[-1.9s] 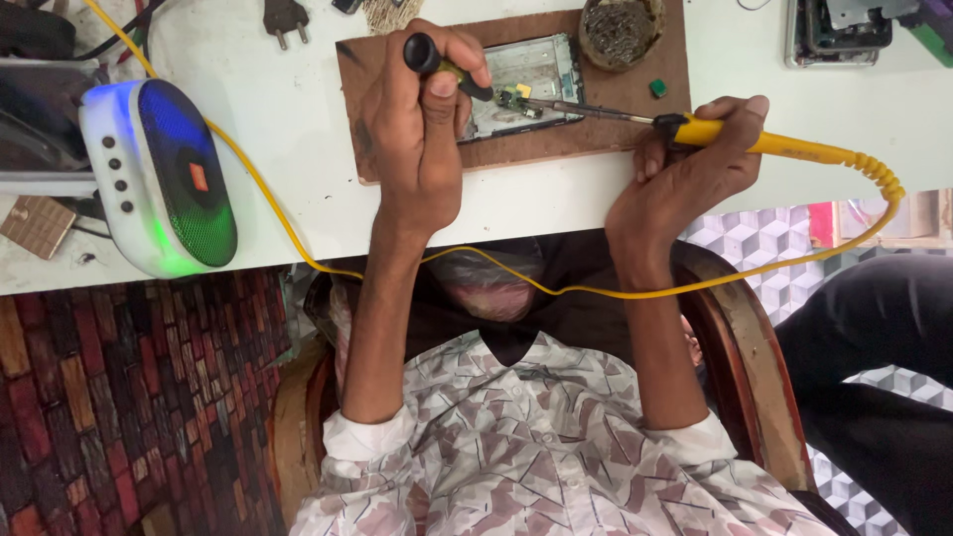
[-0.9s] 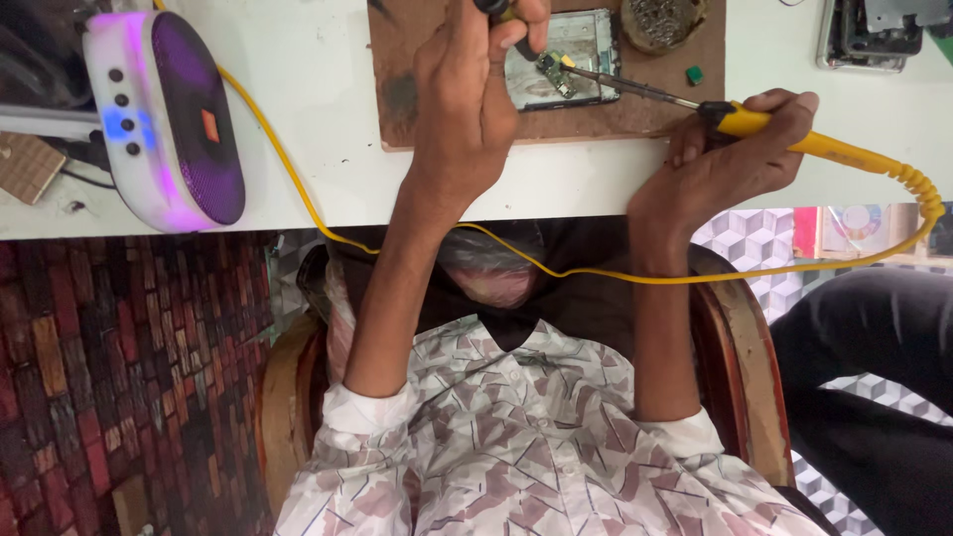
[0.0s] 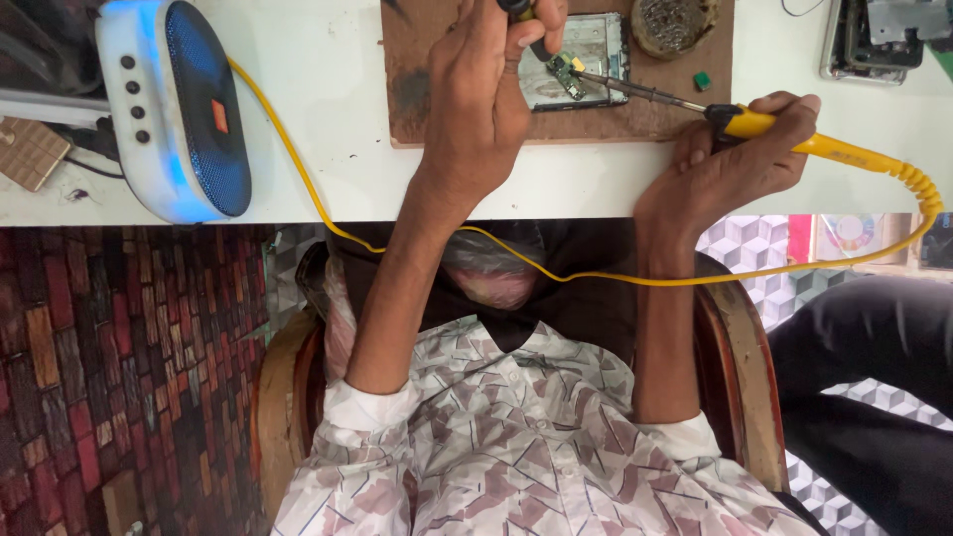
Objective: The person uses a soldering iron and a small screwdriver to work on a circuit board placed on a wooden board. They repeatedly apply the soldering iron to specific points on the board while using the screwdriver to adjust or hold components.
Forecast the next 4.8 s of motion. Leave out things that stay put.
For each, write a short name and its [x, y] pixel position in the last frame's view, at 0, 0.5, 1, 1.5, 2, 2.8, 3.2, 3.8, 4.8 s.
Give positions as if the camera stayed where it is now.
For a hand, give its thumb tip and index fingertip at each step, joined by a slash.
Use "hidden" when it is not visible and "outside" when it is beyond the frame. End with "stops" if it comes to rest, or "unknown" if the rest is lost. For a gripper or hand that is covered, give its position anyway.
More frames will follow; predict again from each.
yellow soldering iron: [749, 124] [751, 118] [762, 115] [764, 112] [815, 83] [810, 17] outside outside outside
small black and green screwdriver: [532, 36] [532, 27] [540, 14] [540, 11] [545, 9] [506, 191] outside [606, 118] [576, 79]
left hand: [520, 24]/[551, 19] [524, 15]/outside [514, 22]/[555, 9] [517, 19]/[553, 8] [521, 18]/[558, 7] [579, 120]/[574, 127] [875, 222]/[859, 217] [627, 93]/[673, 106] [598, 148]/[633, 175]
right hand: [815, 104]/[759, 121] [822, 99]/[762, 111] [835, 92]/[770, 110] [843, 85]/[772, 110] [846, 15]/[771, 81] outside/[760, 19] outside outside outside/[766, 6]

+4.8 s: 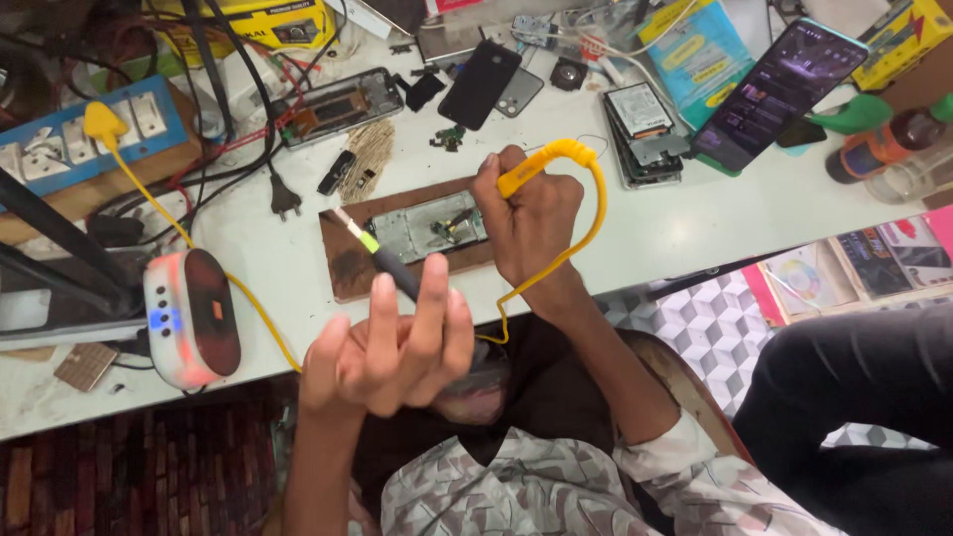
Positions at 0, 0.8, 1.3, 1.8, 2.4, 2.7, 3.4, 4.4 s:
yellow soldering iron: [514, 180] [533, 207] [532, 204] [518, 211] [522, 210] [641, 219] [598, 221] [613, 238]
small black and green screwdriver: [387, 262] [415, 219] [414, 213] [409, 217] [413, 213] [416, 218] [417, 220] [404, 212]
left hand: [416, 289]/[429, 297] [408, 216]/[423, 208] [408, 215]/[417, 213] [402, 222]/[414, 199] [400, 214]/[417, 204] [405, 223]/[419, 207] [406, 218]/[419, 217] [390, 211]/[414, 202]
right hand: [486, 166]/[498, 203] [504, 184]/[521, 225] [497, 188]/[505, 214] [485, 196]/[492, 207] [495, 203]/[503, 213] [664, 209]/[636, 211] [616, 206]/[595, 212] [647, 234]/[607, 231]

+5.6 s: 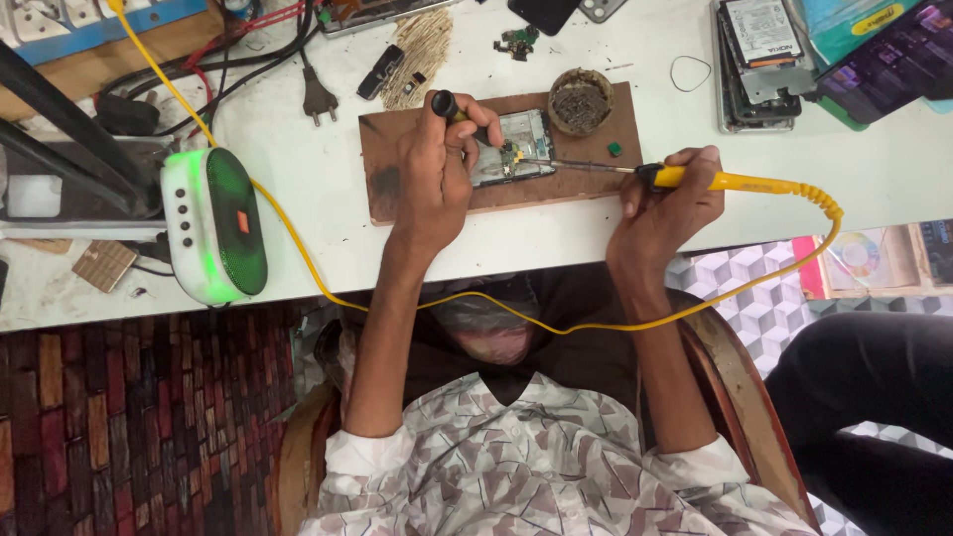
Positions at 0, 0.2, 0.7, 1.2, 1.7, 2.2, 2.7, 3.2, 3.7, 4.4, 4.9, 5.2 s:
yellow soldering iron: [673, 177] [669, 174] [658, 167] [657, 172] [650, 178] [626, 108] [656, 141] [666, 162] [659, 160] [658, 166] [667, 163] [665, 159]
left hand: [458, 121]/[478, 118] [464, 122]/[482, 124] [455, 136]/[474, 120] [450, 131]/[477, 121] [454, 131]/[480, 125] [454, 128]/[475, 126] [446, 129]/[475, 120] [447, 137]/[475, 128] [453, 135]/[477, 128] [451, 134]/[475, 129] [452, 140]/[473, 129] [458, 132]/[475, 131]
right hand: [718, 156]/[674, 173] [713, 150]/[671, 167] [699, 143]/[659, 164] [698, 146]/[660, 167] [693, 143]/[655, 171] [594, 74]/[594, 129] [699, 97]/[660, 135] [713, 134]/[669, 159] [706, 131]/[666, 154] [701, 136]/[663, 164] [718, 133]/[673, 153] [713, 132]/[666, 153]

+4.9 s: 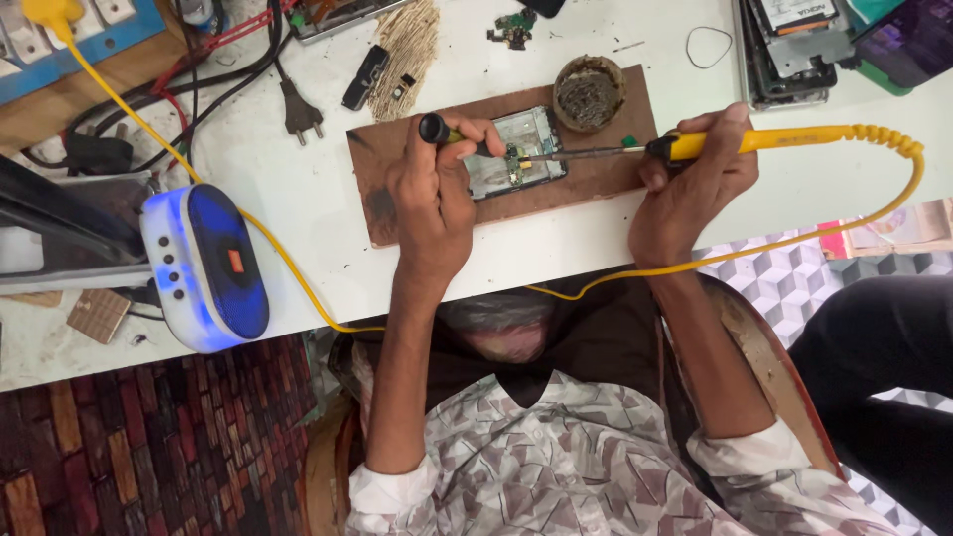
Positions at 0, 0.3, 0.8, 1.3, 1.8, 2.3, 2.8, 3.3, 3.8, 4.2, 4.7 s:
yellow soldering iron: [689, 146] [687, 144] [725, 136] [732, 145] [721, 141] [724, 144] [713, 150] [702, 162] [696, 157] stops
small black and green screwdriver: [462, 140] [462, 134] [474, 142] [442, 124] [425, 128] [414, 139] [442, 144] [449, 127] [453, 135] [461, 139] [460, 140]
left hand: [448, 143]/[470, 129] [454, 134]/[473, 131] [466, 134]/[491, 135] [430, 113]/[451, 106] [412, 123]/[433, 112] [394, 129]/[419, 121] [429, 135]/[458, 132] [443, 124]/[467, 119] [450, 127]/[469, 128] [457, 138]/[479, 135] [456, 138]/[478, 135]
right hand: [748, 110]/[696, 134] [743, 110]/[688, 135] [792, 140]/[730, 126] [796, 145]/[736, 132] [771, 130]/[725, 137] [778, 125]/[729, 138] [775, 137]/[724, 148] [764, 140]/[712, 157] [754, 132]/[705, 151] [748, 129]/[696, 146] [744, 129]/[698, 149]

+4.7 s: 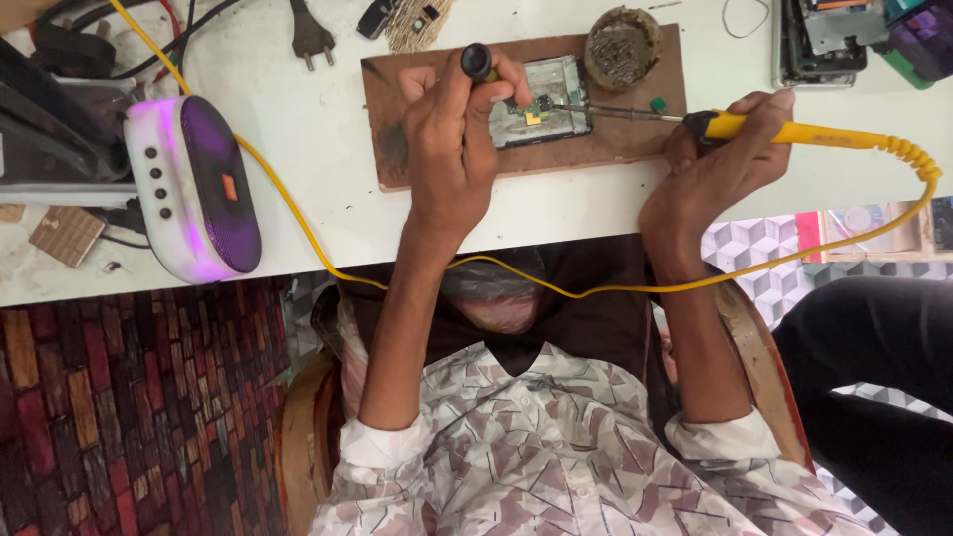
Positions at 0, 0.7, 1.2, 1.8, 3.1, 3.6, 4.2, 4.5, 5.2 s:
yellow soldering iron: [727, 127] [725, 124] [725, 113] [711, 87] [726, 113] [729, 61] outside [696, 11] [885, 71]
small black and green screwdriver: [494, 77] [496, 76] [495, 77] [505, 71] [497, 80] [503, 76] [492, 69] [489, 73] [491, 103]
left hand: [491, 74]/[514, 74] [496, 73]/[517, 74] [498, 78]/[522, 87] [500, 73]/[521, 84] [492, 72]/[517, 77] [490, 75]/[520, 76] [489, 69]/[515, 75] [487, 68]/[511, 75] [481, 94]/[511, 92]
right hand: [789, 102]/[734, 121] [785, 99]/[734, 118] [789, 82]/[731, 111] [770, 46]/[721, 93] [799, 89]/[736, 110] [795, 0]/[740, 50] outside [614, 20]/[658, 17] [940, 33]/[881, 68]

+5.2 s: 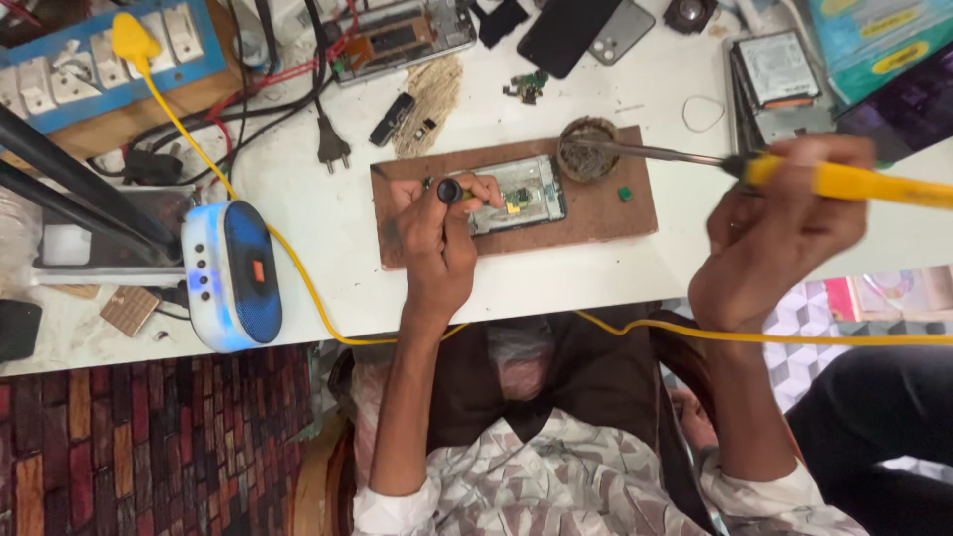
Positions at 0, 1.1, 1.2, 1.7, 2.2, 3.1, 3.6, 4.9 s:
yellow soldering iron: [768, 171] [702, 184] [722, 190] [655, 240] [641, 231] [642, 224] [652, 220] [655, 218]
small black and green screwdriver: [466, 195] [467, 187] [464, 183] [462, 181] [456, 181] [461, 186] [464, 188] [454, 180]
right hand: [798, 145]/[768, 168] [725, 164]/[710, 174] [750, 177]/[724, 185] [680, 216]/[664, 224] [666, 206]/[649, 218] [666, 200]/[645, 212] [683, 197]/[658, 214] [684, 198]/[660, 211]

